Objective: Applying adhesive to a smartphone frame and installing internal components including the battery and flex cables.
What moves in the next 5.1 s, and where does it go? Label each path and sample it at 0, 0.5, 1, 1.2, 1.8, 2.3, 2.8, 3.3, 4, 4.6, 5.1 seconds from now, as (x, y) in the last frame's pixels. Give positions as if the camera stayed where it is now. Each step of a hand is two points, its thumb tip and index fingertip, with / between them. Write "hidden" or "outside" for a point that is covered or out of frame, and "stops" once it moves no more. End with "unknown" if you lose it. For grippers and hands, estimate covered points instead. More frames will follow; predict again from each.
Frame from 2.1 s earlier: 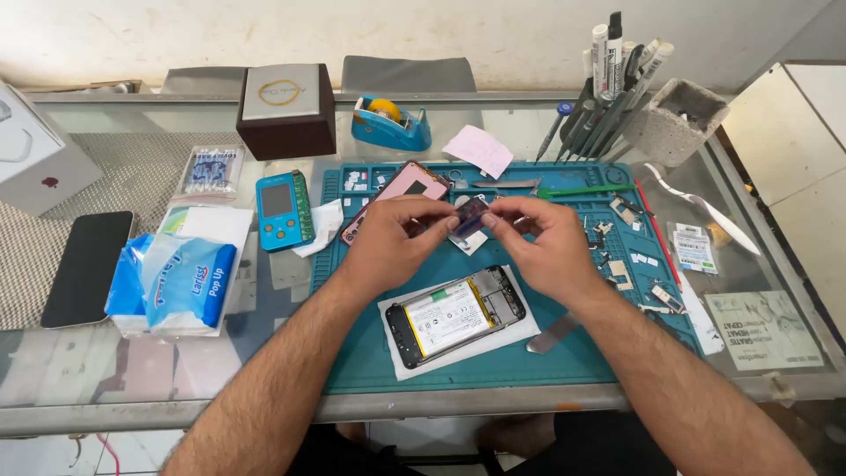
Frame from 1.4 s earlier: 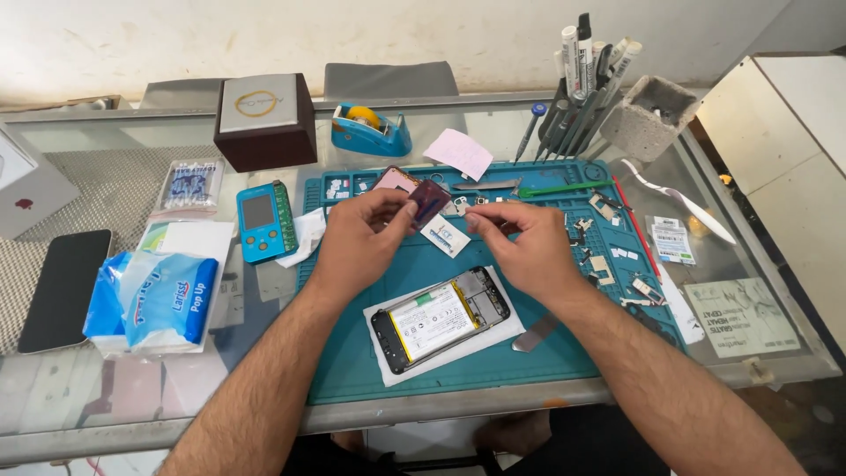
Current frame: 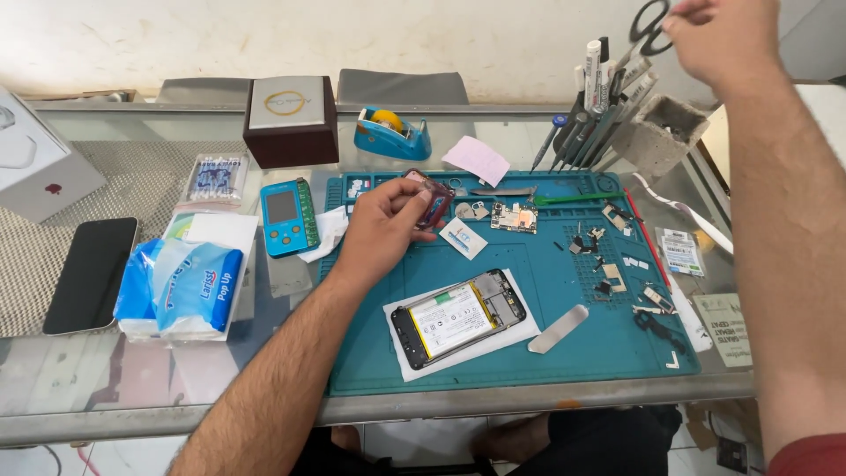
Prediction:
black-handled scissors: (640, 42) (572, 139) (557, 158) (566, 164) (507, 211) (491, 199) (480, 214) (470, 223) (467, 230) stops
small foil parts packet with white label: (434, 205) (444, 204) (448, 204) (447, 204) (463, 227) (439, 212) (425, 193) (428, 192) (424, 192) (421, 202) (422, 206)
left hand: (428, 195)/(435, 193) (433, 204)/(453, 202) (436, 211)/(449, 173) (436, 209)/(447, 188) (456, 222)/(469, 214) (445, 205)/(446, 195) (439, 198)/(428, 173) (437, 205)/(429, 174) (442, 201)/(433, 175) (443, 211)/(436, 189) (441, 222)/(436, 201)
right hand: (666, 20)/(676, 20) (612, 127)/(607, 107) (542, 178)/(545, 153) (529, 179)/(524, 163) (479, 221)/(488, 204) (477, 221)/(477, 229) (471, 229)/(484, 245) (463, 242)/(481, 257) (461, 247)/(481, 265) (459, 248)/(481, 266) (456, 252)/(478, 271)

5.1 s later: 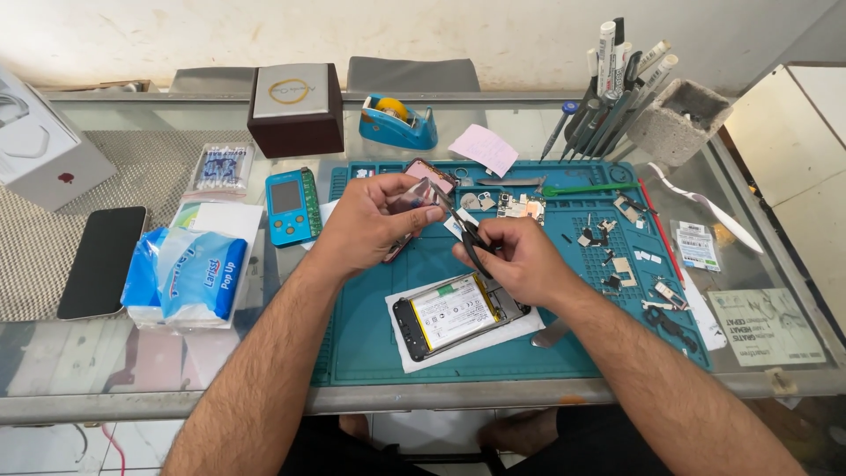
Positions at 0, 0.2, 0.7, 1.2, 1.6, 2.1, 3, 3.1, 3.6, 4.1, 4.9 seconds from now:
black-handled scissors: (463, 227) (462, 228) (463, 230) (465, 233) (480, 202) (487, 197) (724, 88) (725, 89) (741, 101) (723, 263) (722, 269)
small foil parts packet with white label: (420, 200) (419, 202) (423, 204) (435, 220) (436, 220) (441, 215) (418, 197) (418, 198) (421, 199) (431, 200) (454, 224)
left hand: (440, 215)/(436, 195) (444, 216)/(442, 195) (451, 221)/(450, 189) (451, 242)/(461, 211) (457, 233)/(462, 226) (458, 223)/(462, 212) (423, 192)/(442, 196) (424, 192)/(441, 198) (433, 196)/(446, 201) (440, 205)/(453, 197) (463, 237)/(462, 217)
right hand: (457, 246)/(479, 266) (456, 246)/(477, 268) (456, 247)/(480, 269) (458, 248)/(480, 274) (475, 222)/(473, 217) (475, 227)/(487, 200) (714, 109)/(740, 89) (713, 112)/(740, 90) (715, 115)/(719, 134) (728, 276)/(745, 278) (477, 223)/(461, 212)

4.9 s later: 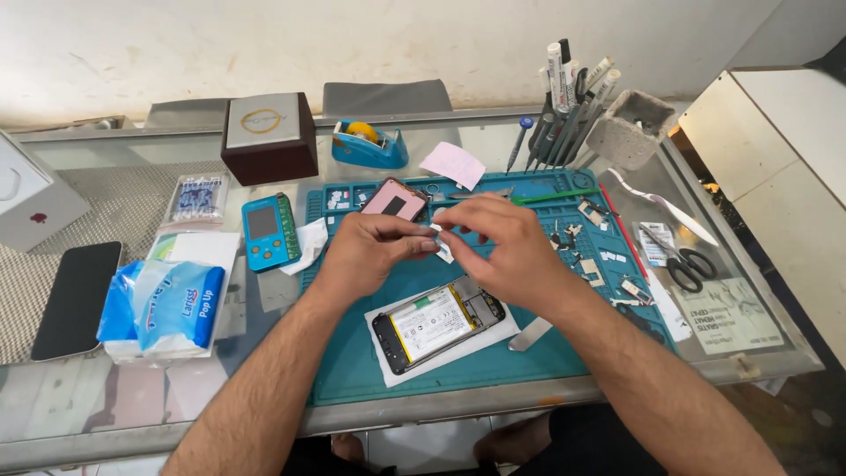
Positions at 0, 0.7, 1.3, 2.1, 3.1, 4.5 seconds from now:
small foil parts packet with white label: (426, 234) (432, 227) (433, 233) (425, 240) (399, 214) (428, 228)
left hand: (436, 245)/(434, 227) (437, 238)/(441, 221) (431, 231)/(434, 222) (426, 227)/(433, 228) (394, 222)/(400, 211) (411, 236)/(413, 221)
right hand: (445, 231)/(430, 222) (444, 224)/(438, 218) (446, 231)/(441, 223) (445, 235)/(437, 230) (494, 220)/(488, 213) (623, 254)/(619, 242)

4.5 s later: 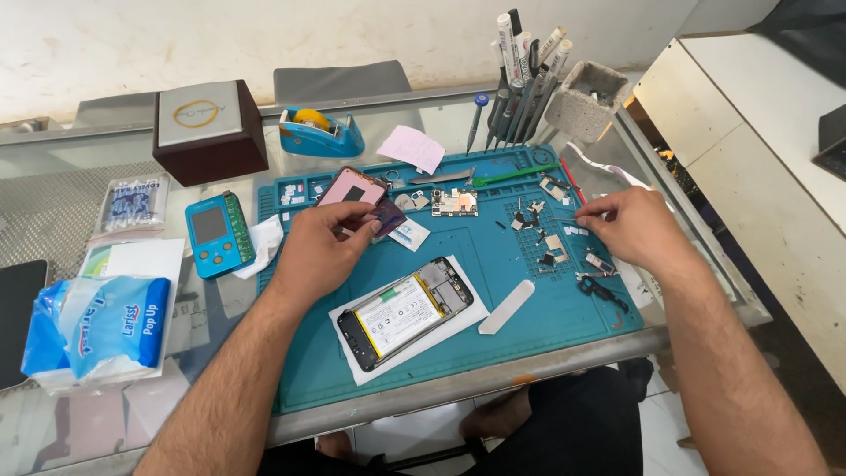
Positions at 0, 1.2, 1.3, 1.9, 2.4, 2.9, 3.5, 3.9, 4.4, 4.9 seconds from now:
black-handled scissors: (632, 229) (632, 229) (632, 229) (632, 229) (632, 229) (632, 229) (632, 229) (632, 229) (636, 228) (667, 211)
small foil parts packet with white label: (385, 217) (539, 173) (545, 180) (554, 185) (538, 185) stops
small foil parts packet with white label: (410, 234) (410, 234) (410, 234) (410, 234) (410, 234) (394, 227) (397, 218) (398, 232) (370, 218) (351, 217)
left hand: (371, 226)/(372, 210) (389, 230)/(391, 216) (389, 229)/(393, 216) (382, 221)/(384, 212) (366, 218)/(371, 213) (355, 221)/(366, 211) (386, 219)/(392, 205) (395, 218)/(403, 212) (355, 198)/(370, 196) (354, 200)/(358, 197)
right hand: (586, 227)/(581, 216) (555, 173)/(559, 161) (563, 177)/(566, 166) (574, 184)/(576, 176) (538, 169)/(542, 151) (402, 238)/(409, 210) (401, 220)/(397, 211) (413, 233)/(407, 220) (641, 226)/(646, 212) (667, 227)/(687, 212)

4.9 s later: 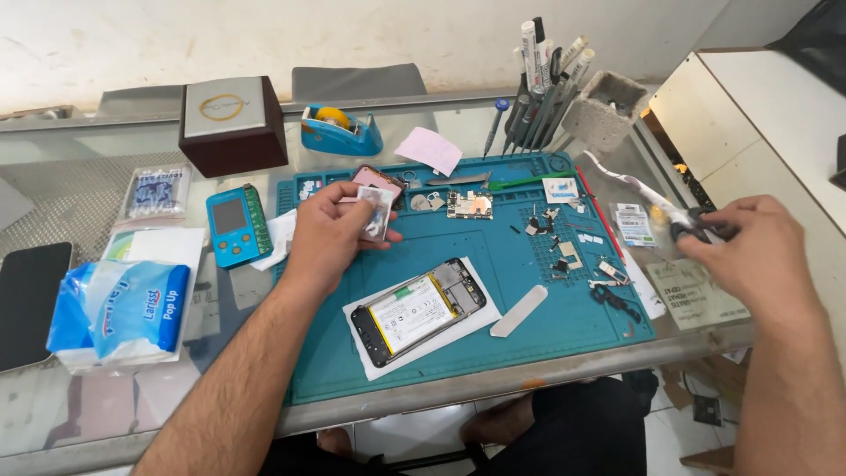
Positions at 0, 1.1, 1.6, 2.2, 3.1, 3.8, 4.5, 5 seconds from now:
black-handled scissors: (685, 222) (439, 237) (439, 240) (437, 243) (440, 254) (642, 185) (648, 232) (630, 229)
small foil parts packet with white label: (374, 213) (389, 209) (387, 210) (390, 214) (392, 232) (392, 230) (392, 233) (395, 237)
left hand: (376, 197)/(379, 195) (407, 219)/(400, 195) (407, 226)/(397, 192) (411, 230)/(403, 193) (421, 252)/(428, 228) (417, 242)/(421, 235) (416, 243)/(422, 237) (420, 249)/(425, 235)
right hand: (684, 238)/(704, 224) (444, 261)/(460, 263) (440, 263)/(458, 272) (436, 268)/(454, 278) (436, 271)/(450, 285) (635, 194)/(668, 227) (641, 243)/(677, 232) (425, 226)/(411, 210)

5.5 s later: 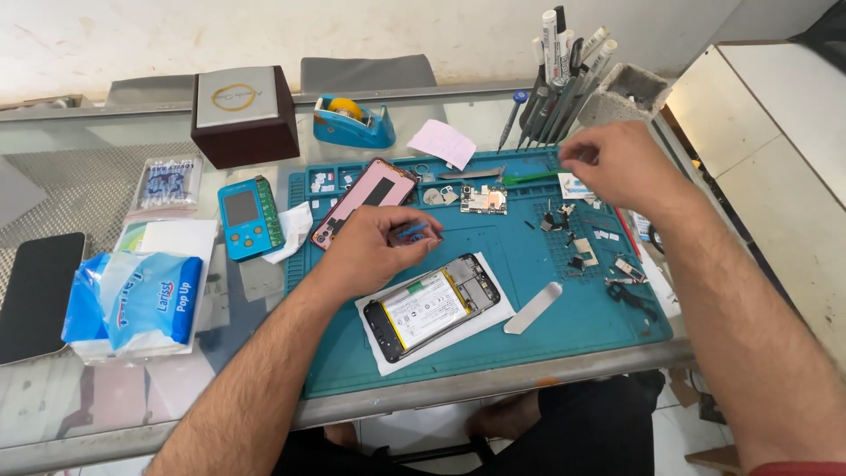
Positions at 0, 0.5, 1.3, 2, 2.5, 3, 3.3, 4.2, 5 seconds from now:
small foil parts packet with white label: (575, 186) (569, 182) (648, 80) hidden hidden hidden hidden hidden hidden
small foil parts packet with white label: (412, 233) (407, 229) (405, 228) (404, 214) (427, 227) (428, 225) (434, 231) (447, 230) (434, 210)
left hand: (435, 246)/(441, 231) (430, 241)/(434, 228) (430, 236)/(435, 229) (404, 221)/(427, 204) (417, 236)/(423, 200) (424, 229)/(429, 200) (430, 223)/(433, 211) (444, 224)/(448, 211) (426, 216)/(427, 202)
right hand: (570, 166)/(563, 158) (579, 175)/(576, 172) (656, 80)/(656, 75) (642, 95)/(658, 68) (461, 229)/(447, 203) (451, 234)/(441, 223) (452, 238)/(443, 227) (443, 238)/(438, 230) (446, 228)/(440, 217)

